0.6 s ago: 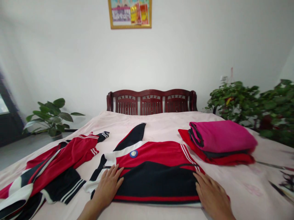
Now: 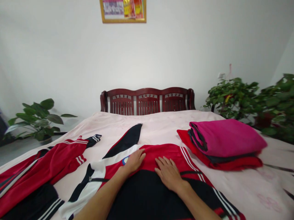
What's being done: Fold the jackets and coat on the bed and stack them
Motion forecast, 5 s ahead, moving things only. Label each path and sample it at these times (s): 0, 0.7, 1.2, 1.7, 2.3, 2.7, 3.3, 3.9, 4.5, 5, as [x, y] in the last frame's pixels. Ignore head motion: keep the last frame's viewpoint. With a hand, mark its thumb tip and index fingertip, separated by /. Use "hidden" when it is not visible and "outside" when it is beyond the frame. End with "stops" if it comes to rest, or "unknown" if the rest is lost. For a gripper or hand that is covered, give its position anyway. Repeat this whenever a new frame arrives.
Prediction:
left hand: [145, 154]/[145, 150] [147, 149]/[145, 143] [145, 146]/[146, 144] [149, 153]/[148, 146] [148, 152]/[147, 146] [148, 152]/[147, 146] [148, 152]/[147, 146] [149, 153]/[148, 147] [129, 153]/[130, 148] [120, 148]/[113, 147]
right hand: [156, 167]/[155, 159] [157, 169]/[155, 161] [158, 166]/[159, 161] [158, 166]/[157, 162] [159, 166]/[157, 162] [160, 166]/[157, 162] [161, 166]/[158, 161] [162, 165]/[159, 161] [162, 167]/[159, 162] [169, 140]/[169, 142]

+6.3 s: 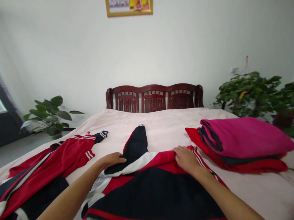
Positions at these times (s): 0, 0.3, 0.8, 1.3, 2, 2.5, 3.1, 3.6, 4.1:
red, navy and white track jacket: [151, 175] [150, 176] [150, 176] [148, 176] [150, 177] [151, 178] [151, 178] [151, 180] [152, 181]
left hand: [127, 160]/[124, 160] [129, 154]/[128, 157] [124, 160]/[125, 152] [125, 171]/[131, 165] [124, 173]/[128, 176] [123, 174]/[126, 178] [131, 175]/[138, 164] [128, 168]/[136, 162] [126, 170]/[130, 171]
right hand: [178, 155]/[174, 154] [162, 161]/[161, 161] [154, 149]/[151, 151] [143, 147]/[144, 145] [150, 148]/[148, 144] [161, 146]/[160, 142] [183, 147]/[184, 138] [192, 142]/[190, 137] [188, 148]/[186, 144]

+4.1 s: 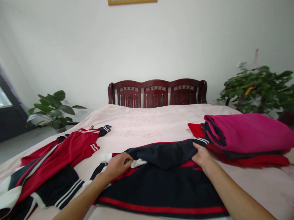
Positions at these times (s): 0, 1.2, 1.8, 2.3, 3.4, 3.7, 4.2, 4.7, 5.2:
left hand: [130, 161]/[134, 162] [123, 154]/[124, 150] [120, 148]/[124, 145] [131, 152]/[133, 148] [137, 169]/[136, 158] [123, 185]/[125, 171] [110, 185]/[112, 174] stops
right hand: [190, 142]/[188, 139] [169, 163]/[164, 156] [159, 166]/[153, 158] [167, 160]/[165, 152] unknown

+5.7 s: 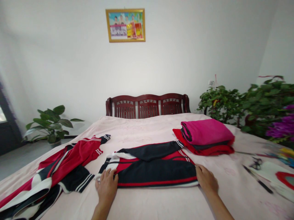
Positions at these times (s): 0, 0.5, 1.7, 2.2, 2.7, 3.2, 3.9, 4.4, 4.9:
left hand: [115, 174]/[116, 170] [115, 174]/[116, 170] [110, 172]/[99, 167] unknown
right hand: [199, 166]/[196, 165] [199, 166]/[196, 165] [199, 166]/[196, 165] [198, 166]/[196, 165] [199, 166]/[196, 164] [191, 166]/[190, 165] [193, 168]/[189, 166] [180, 149]/[179, 145] unknown

